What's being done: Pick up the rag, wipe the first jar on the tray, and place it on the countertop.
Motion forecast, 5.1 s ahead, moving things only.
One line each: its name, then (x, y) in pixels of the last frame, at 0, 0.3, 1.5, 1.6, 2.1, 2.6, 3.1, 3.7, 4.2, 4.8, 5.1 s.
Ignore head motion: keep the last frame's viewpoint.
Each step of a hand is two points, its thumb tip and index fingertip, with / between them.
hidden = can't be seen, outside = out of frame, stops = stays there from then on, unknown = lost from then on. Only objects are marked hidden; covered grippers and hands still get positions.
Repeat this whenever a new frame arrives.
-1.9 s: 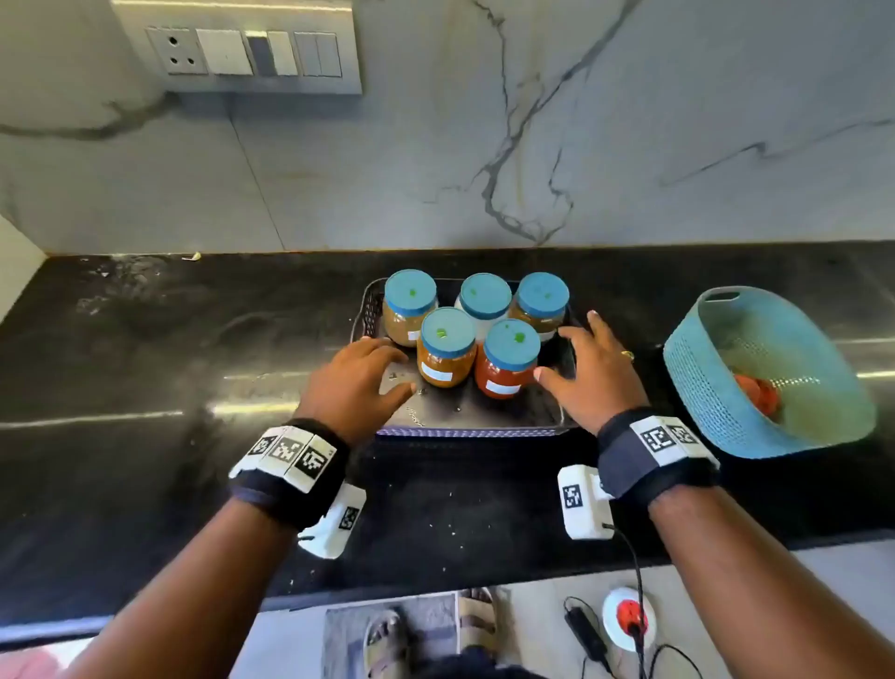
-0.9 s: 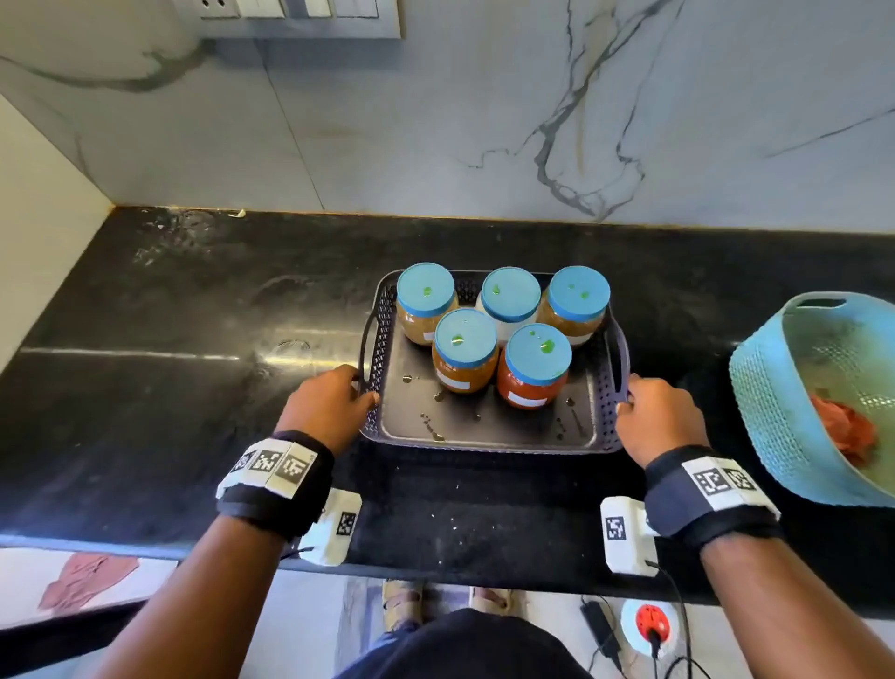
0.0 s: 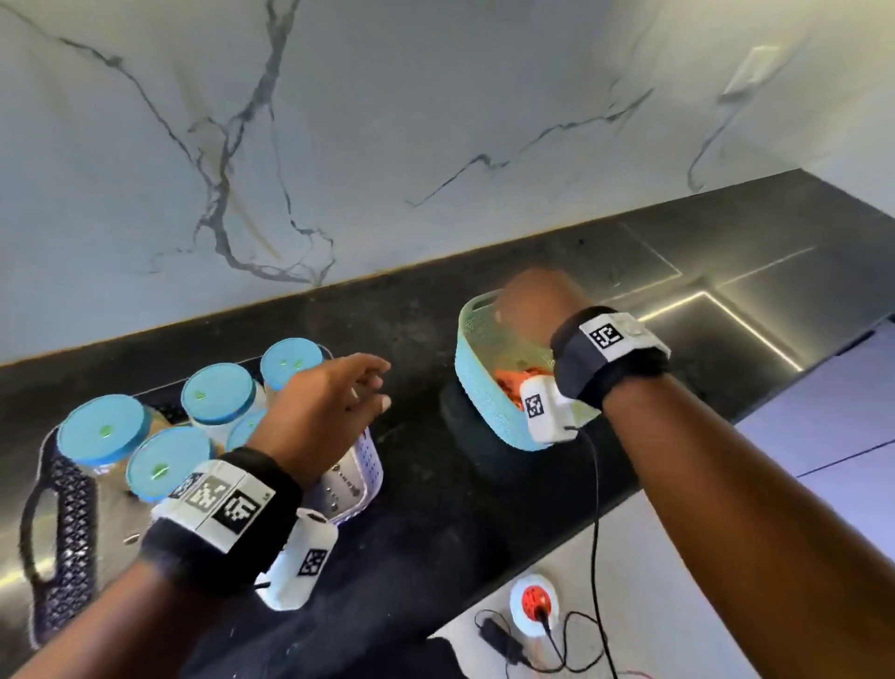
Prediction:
orange rag: (517, 385) (517, 385) (335, 345) (299, 368) (260, 386) (248, 388) (214, 381) (96, 405) outside outside outside
blue-lidded jar of yellow-brown powder: (171, 469) (171, 469) (171, 469) (171, 469) (165, 476) (176, 470) (54, 463) outside outside outside outside
left hand: (382, 399)/(389, 367) (379, 385)/(379, 363) (75, 482)/(61, 454) (95, 494)/(60, 468) (192, 505)/(144, 453) (202, 486)/(146, 464) (75, 490)/(48, 417) (28, 467)/outside (23, 480)/outside (14, 485)/outside (17, 485)/outside
right hand: (498, 316)/(499, 319) (514, 353)/(513, 337) (365, 363)/(337, 354) (330, 380)/(299, 368) (286, 397)/(264, 385) (272, 399)/(254, 382) (238, 393)/(219, 375) (139, 421)/(82, 391) (13, 371)/outside outside (19, 448)/(3, 414)

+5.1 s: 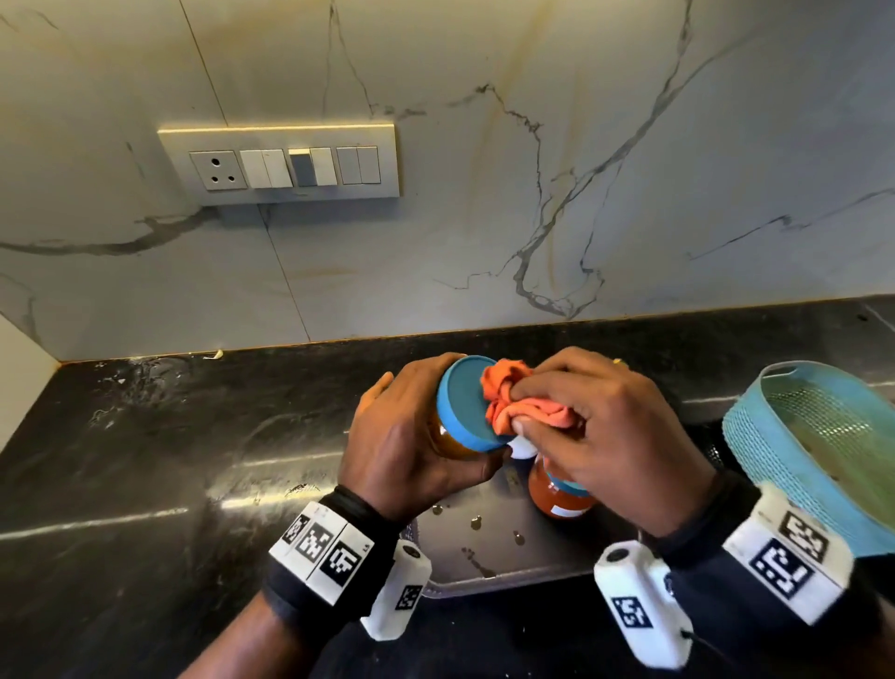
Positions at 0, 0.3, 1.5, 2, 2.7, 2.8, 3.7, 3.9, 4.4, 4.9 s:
orange rag: (517, 398) (489, 403) (539, 376) (545, 387) (520, 368) (497, 388) (565, 370) (554, 384) (581, 380) (591, 446)
blue-lidded jar of yellow-brown powder: (466, 409) (473, 414) (484, 407) (480, 400) (497, 419) (484, 427) (483, 410) (500, 414) (546, 412) (556, 397)
left hand: (511, 454)/(474, 363) (518, 460)/(483, 359) (523, 450)/(487, 355) (519, 446)/(474, 352) (534, 457)/(499, 354) (526, 452)/(492, 355) (487, 365)/(477, 357) (492, 345)/(510, 365) (545, 374)/(551, 375) (572, 366)/(544, 361)
right hand: (519, 426)/(513, 396) (490, 432)/(487, 401) (533, 392)/(531, 375) (538, 405)/(534, 389) (515, 379)/(505, 356) (500, 405)/(484, 380) (571, 356)/(558, 334) (557, 390)/(555, 369) (595, 399)/(581, 380) (624, 454)/(603, 438)

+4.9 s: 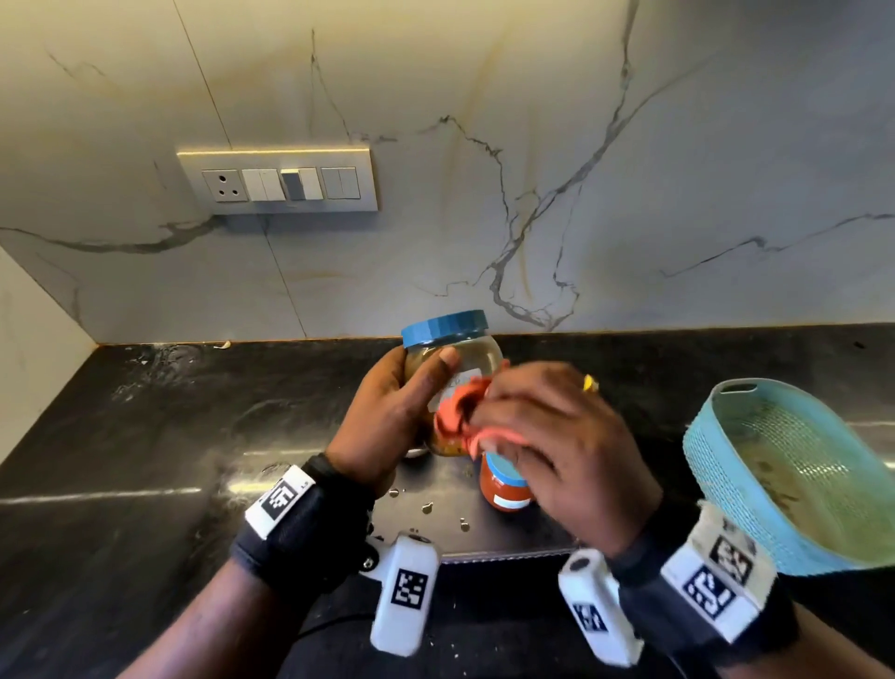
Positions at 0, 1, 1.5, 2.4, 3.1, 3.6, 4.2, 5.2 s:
orange rag: (463, 416) (482, 365) (489, 355) (512, 299) (493, 308) (478, 320) (475, 330) (476, 331)
blue-lidded jar of yellow-brown powder: (453, 378) (462, 357) (462, 336) (468, 328) (460, 309) (452, 326) (439, 324) (451, 318)
left hand: (458, 350)/(456, 350) (448, 322)/(462, 329) (457, 307)/(478, 315) (468, 324)/(471, 298) (444, 292)/(449, 287) (461, 295)/(450, 301) (433, 284)/(434, 296) (461, 274)/(447, 291)
right hand: (489, 424)/(476, 410) (506, 372)/(490, 361) (506, 367)/(496, 346) (519, 309)/(513, 287) (512, 322)/(501, 297) (503, 331)/(485, 312) (497, 332)/(484, 317) (503, 338)/(487, 319)

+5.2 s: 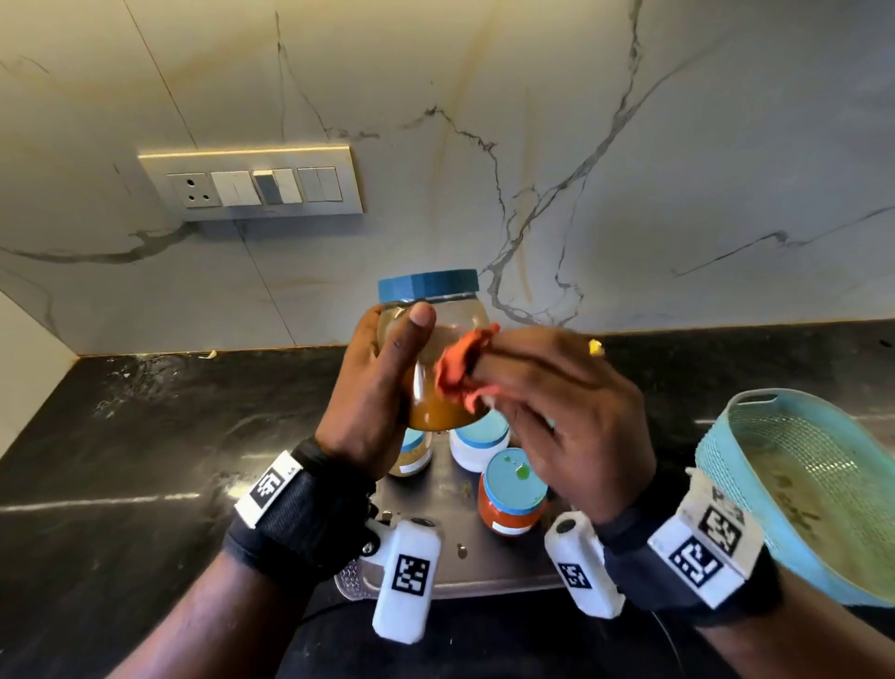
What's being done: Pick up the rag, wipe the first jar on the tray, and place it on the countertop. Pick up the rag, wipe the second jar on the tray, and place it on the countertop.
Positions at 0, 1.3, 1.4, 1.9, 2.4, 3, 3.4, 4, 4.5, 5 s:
orange rag: (463, 368) (446, 396) (491, 343) (503, 341) (450, 425) (461, 413) (465, 418) (426, 438) (432, 446) (345, 521)
blue-lidded jar of yellow-brown powder: (435, 350) (459, 367) (462, 374) (461, 372) (462, 364) (451, 372) (447, 369) (426, 381) (326, 452) (115, 556)
left hand: (441, 307)/(433, 314) (465, 334)/(457, 347) (469, 331)/(466, 336) (461, 321)/(461, 338) (465, 345)/(462, 324) (450, 321)/(459, 341) (451, 310)/(457, 326) (442, 337)/(415, 311) (336, 413)/(303, 377) (124, 554)/(79, 507)
right hand: (494, 375)/(475, 354) (485, 398)/(459, 379) (513, 352)/(498, 327) (523, 350)/(511, 323) (471, 432)/(444, 421) (501, 412)/(470, 401) (504, 414)/(472, 403) (463, 440)/(430, 421) (446, 458)/(430, 442) (352, 534)/(338, 510)

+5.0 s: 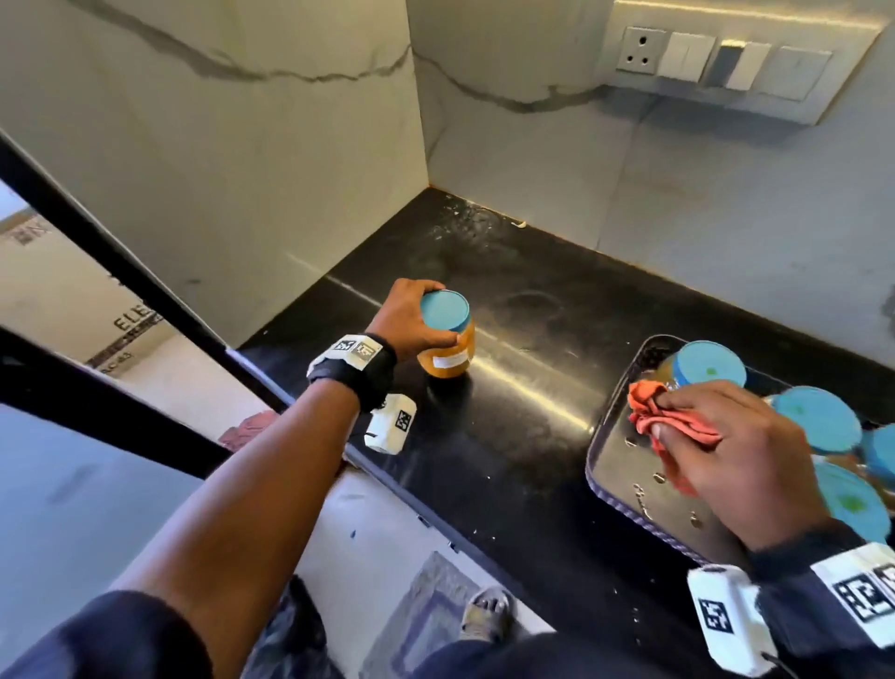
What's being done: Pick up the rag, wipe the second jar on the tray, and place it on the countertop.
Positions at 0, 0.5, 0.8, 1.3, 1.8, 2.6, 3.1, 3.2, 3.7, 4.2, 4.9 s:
orange rag: (661, 420) (647, 430) (753, 475) outside outside outside outside outside outside outside outside
blue-lidded jar of red chilli powder: (847, 507) (847, 507) (848, 512) (850, 522) (842, 520) outside outside outside outside outside outside
left hand: (456, 336)/(439, 288) (447, 320)/(410, 273) (538, 296)/(543, 257) (831, 524)/(810, 450) (851, 564)/(804, 467) outside/(870, 386) outside/(882, 369) outside/(888, 360) (891, 474)/outside (856, 453)/outside (867, 481)/outside
right hand: (660, 434)/(663, 407) (640, 442)/(647, 411) (741, 484)/(750, 457) outside outside outside outside outside outside outside outside

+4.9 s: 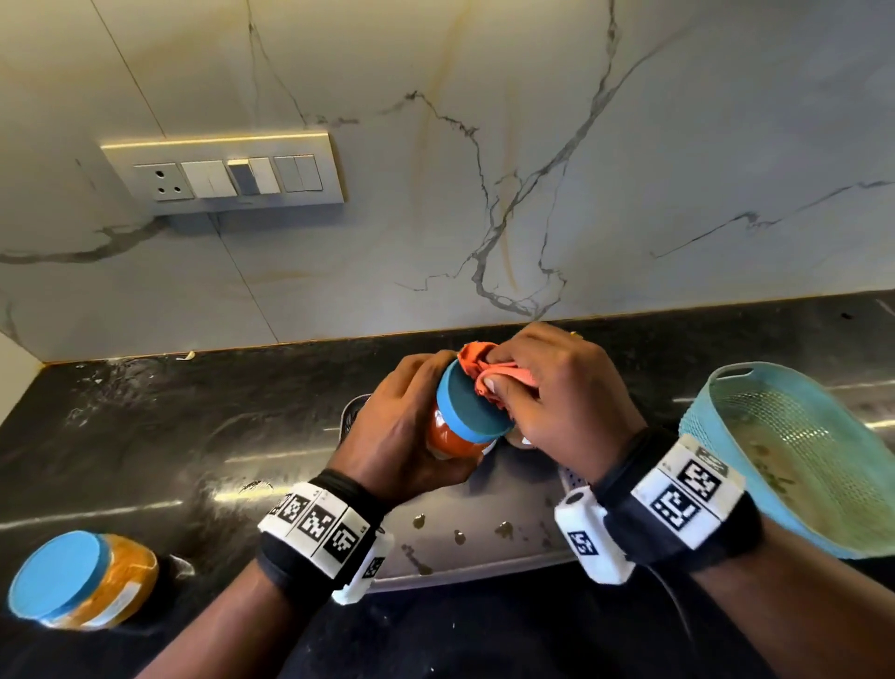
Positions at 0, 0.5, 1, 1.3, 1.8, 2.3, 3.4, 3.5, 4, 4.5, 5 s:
orange rag: (489, 371) (450, 400) (510, 385) (504, 376) (497, 423) (456, 376) (517, 350) (500, 345) (483, 346) (457, 352) (488, 341)
blue-lidded jar of red chilli powder: (466, 410) (454, 413) (464, 405) (473, 412) (458, 399) (457, 404) (456, 398) (456, 393) (452, 393) (443, 388) (441, 378)
left hand: (482, 463)/(464, 355) (483, 461)/(459, 359) (483, 462)/(457, 355) (487, 462)/(469, 356) (473, 455)/(445, 351) (481, 454)/(455, 352) (465, 392)/(458, 351) (459, 378)/(463, 350) (445, 353)/(467, 350) (422, 349)/(445, 348) (421, 334)/(435, 337)
right hand: (491, 381)/(492, 365) (459, 420)/(452, 395) (507, 395)/(509, 376) (497, 375)/(494, 350) (506, 425)/(481, 414) (467, 383)/(451, 363) (516, 355)/(508, 329) (505, 353)/(493, 330) (494, 355)/(484, 332) (475, 364)/(459, 346) (496, 345)/(484, 321)

